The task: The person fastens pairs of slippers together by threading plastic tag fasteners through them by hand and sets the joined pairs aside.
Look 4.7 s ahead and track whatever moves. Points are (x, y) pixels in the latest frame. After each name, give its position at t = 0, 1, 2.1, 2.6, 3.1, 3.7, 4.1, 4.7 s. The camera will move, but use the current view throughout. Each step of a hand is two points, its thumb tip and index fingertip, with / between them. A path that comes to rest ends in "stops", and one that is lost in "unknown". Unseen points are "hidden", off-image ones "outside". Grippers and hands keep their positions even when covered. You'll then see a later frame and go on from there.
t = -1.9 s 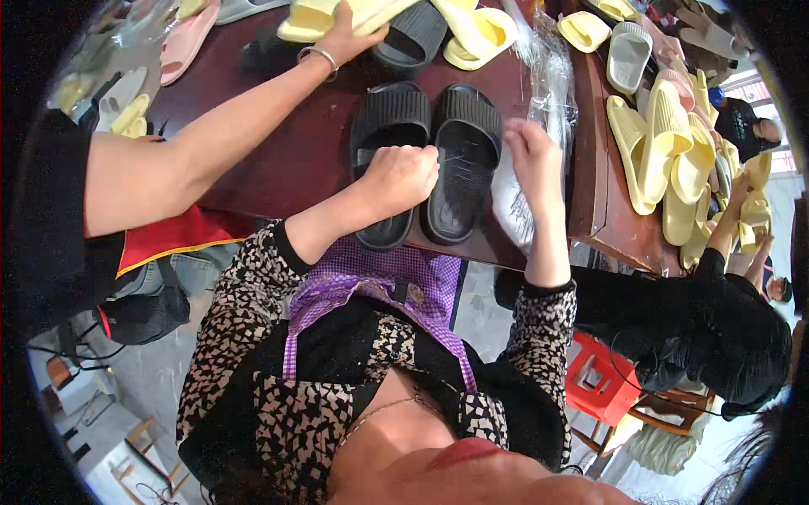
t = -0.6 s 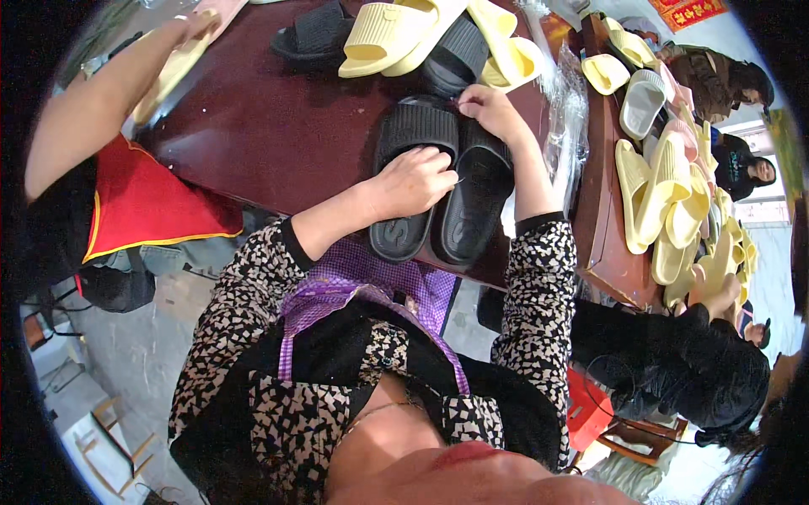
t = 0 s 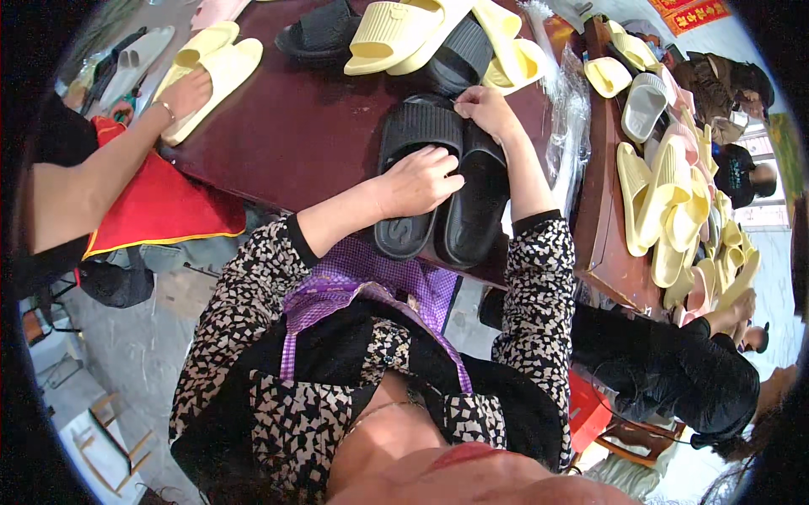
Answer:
black slipper: (416, 174) (437, 201) stops
clear plastic tag fastener: (456, 126) (518, 109) (506, 112) stops
left hand: (450, 189)/(450, 184) (512, 109)/(516, 109) (498, 104)/(501, 113) (499, 104)/(500, 106) (500, 106)/(499, 106) (499, 110)/(498, 110) (501, 110)/(502, 111) (494, 112)/(496, 113)
right hand: (459, 108)/(458, 105) (511, 119)/(512, 120) (507, 121)/(507, 118) (506, 121)/(507, 119) (502, 122)/(506, 120) (502, 122)/(507, 119) (507, 121)/(509, 118) (516, 122)/(517, 115)

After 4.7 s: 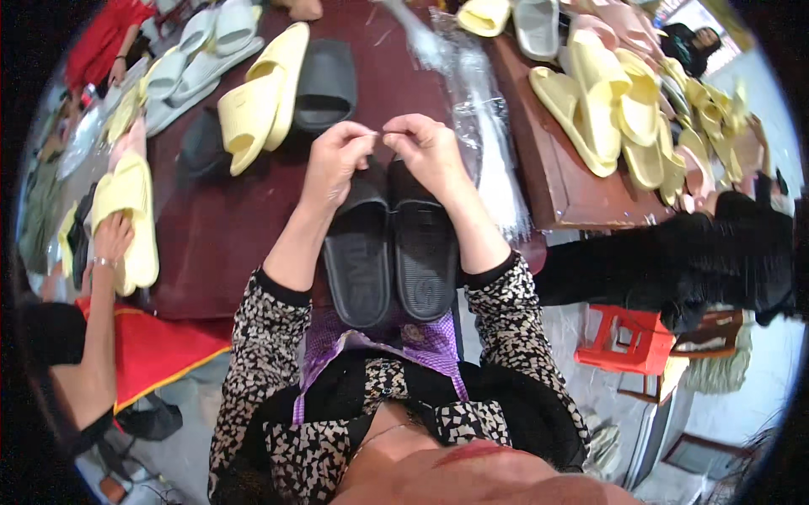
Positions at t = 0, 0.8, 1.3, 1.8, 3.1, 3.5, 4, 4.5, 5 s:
black slipper: (358, 242) (358, 242) (358, 242) (358, 242) (364, 232) (421, 213) (535, 162) (551, 152) (541, 150)
black slipper: (422, 240) (422, 240) (422, 240) (422, 240) (431, 227) (491, 169) (603, 135) (612, 127) (599, 127)
clear plastic tag fastener: (380, 134) (387, 191) (394, 243) (394, 243) hidden hidden hidden hidden hidden
right hand: (395, 136)/(393, 129) (669, 407)/(686, 389) (656, 399)/(667, 376) (645, 393)/(651, 363) (386, 231)/(392, 223) (461, 207)/(464, 203) (574, 154)/(573, 145) (589, 151)/(584, 138) (587, 162)/(582, 147)

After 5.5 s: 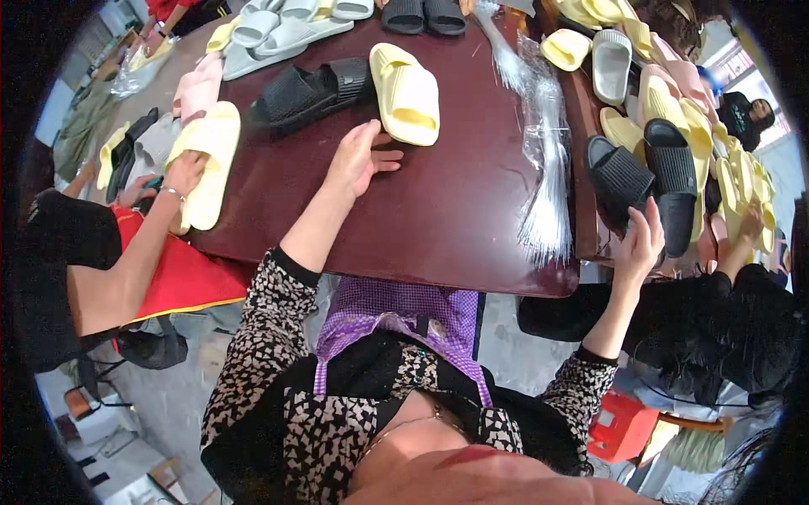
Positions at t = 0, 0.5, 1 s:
nested pair of yellow slippers: (406, 95) (408, 103) (440, 210)
left hand: (381, 121)/(386, 125) (381, 147)/(388, 126) (356, 220)/(375, 196)
right hand: (639, 222)/(635, 209) (537, 197)/(534, 181) (538, 181)/(527, 172)

